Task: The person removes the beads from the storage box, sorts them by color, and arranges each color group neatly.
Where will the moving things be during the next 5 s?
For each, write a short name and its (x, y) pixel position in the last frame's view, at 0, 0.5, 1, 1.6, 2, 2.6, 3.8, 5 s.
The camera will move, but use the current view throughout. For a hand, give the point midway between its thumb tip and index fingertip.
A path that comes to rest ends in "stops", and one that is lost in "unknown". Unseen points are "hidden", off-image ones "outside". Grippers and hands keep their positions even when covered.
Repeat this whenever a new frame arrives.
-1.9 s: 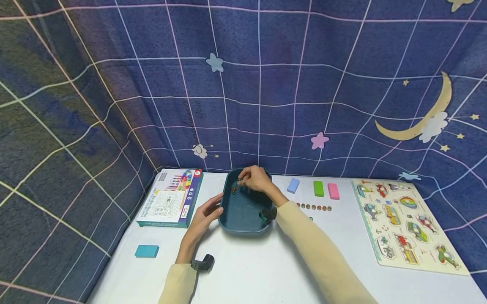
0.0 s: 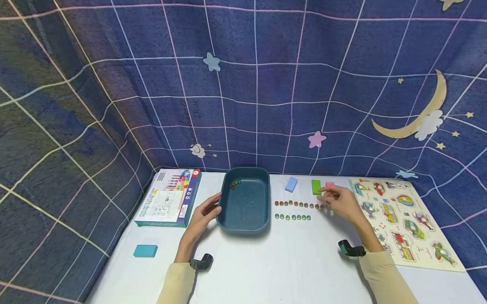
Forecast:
red glass bead: (234, 184) (234, 184) (233, 186) (245, 181) (310, 199) (338, 208) stops
red glass bead: (232, 186) (232, 186) (232, 186) (232, 186) (232, 186) (232, 186) (232, 186) (274, 187)
right hand: (313, 194) (239, 178) (228, 189) (240, 181) (304, 198) (332, 208) (231, 177) (268, 187)

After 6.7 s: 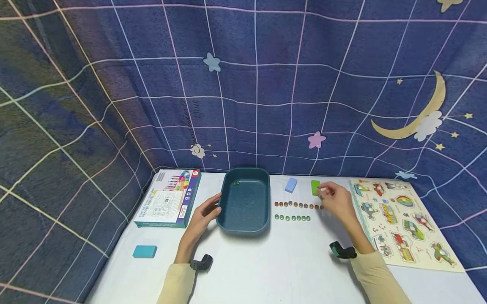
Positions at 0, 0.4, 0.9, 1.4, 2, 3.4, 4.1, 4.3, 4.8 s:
green glass bead: (237, 182) (237, 182) (237, 184) (238, 180) (304, 209) hidden (314, 218) stops
green glass bead: (234, 183) (234, 183) hidden hidden hidden hidden (234, 186) (235, 185) (274, 185)
right hand: (312, 188) (244, 172) (230, 184) (231, 178) (297, 205) (282, 195) (229, 185) (229, 185) (267, 185)

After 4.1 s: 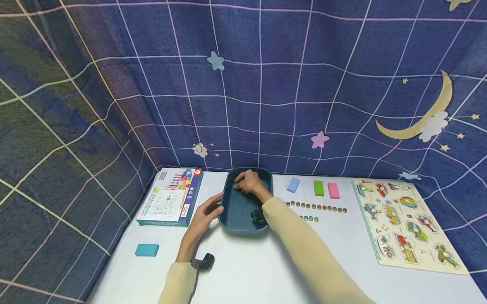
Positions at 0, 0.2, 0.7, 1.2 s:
green glass bead: (237, 186) (237, 185) (276, 185) (322, 219)
right hand: (231, 184) (231, 184) (269, 185) (317, 218)

